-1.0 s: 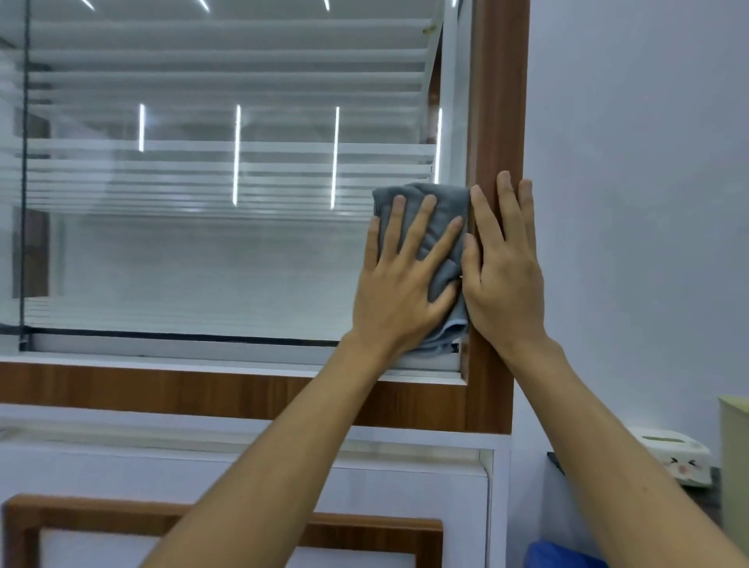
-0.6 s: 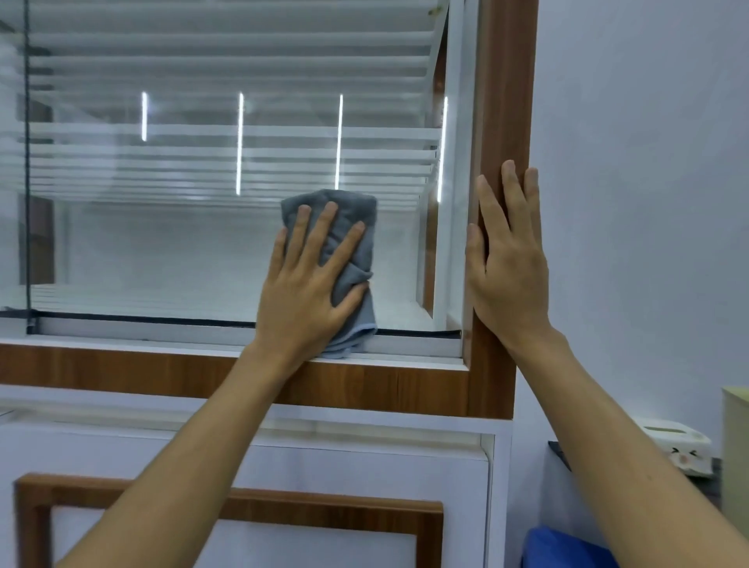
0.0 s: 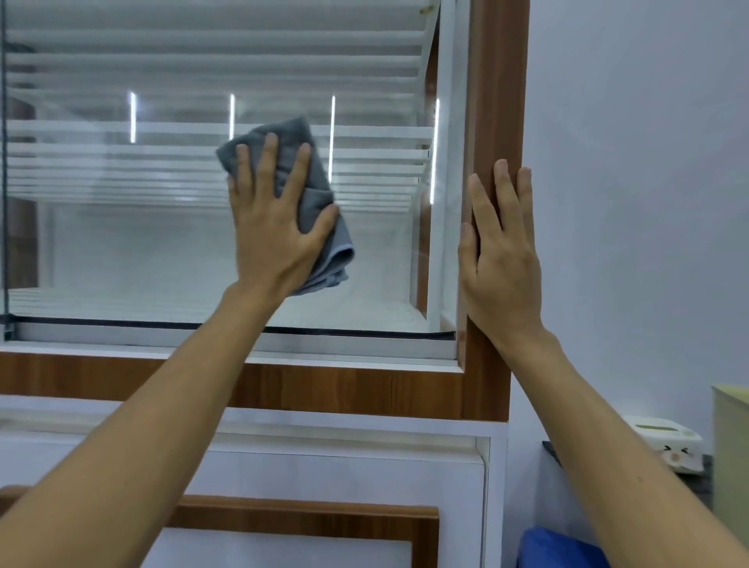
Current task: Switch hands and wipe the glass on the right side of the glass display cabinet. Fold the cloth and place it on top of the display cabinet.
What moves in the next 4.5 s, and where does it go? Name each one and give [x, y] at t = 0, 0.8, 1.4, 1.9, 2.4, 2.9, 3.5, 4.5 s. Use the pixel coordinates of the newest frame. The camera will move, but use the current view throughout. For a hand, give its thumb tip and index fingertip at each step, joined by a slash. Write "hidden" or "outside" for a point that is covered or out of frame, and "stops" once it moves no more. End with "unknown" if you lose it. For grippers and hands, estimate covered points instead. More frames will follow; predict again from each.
gray folded cleaning cloth: [289, 206] [416, 275] [402, 125] outside outside outside outside outside
left hand: [334, 201]/[297, 142] [438, 277]/[437, 228] [429, 127]/[414, 73] outside outside outside outside outside
right hand: [469, 217]/[482, 171] [472, 226]/[482, 181] [443, 78]/[445, 62] outside outside outside outside outside

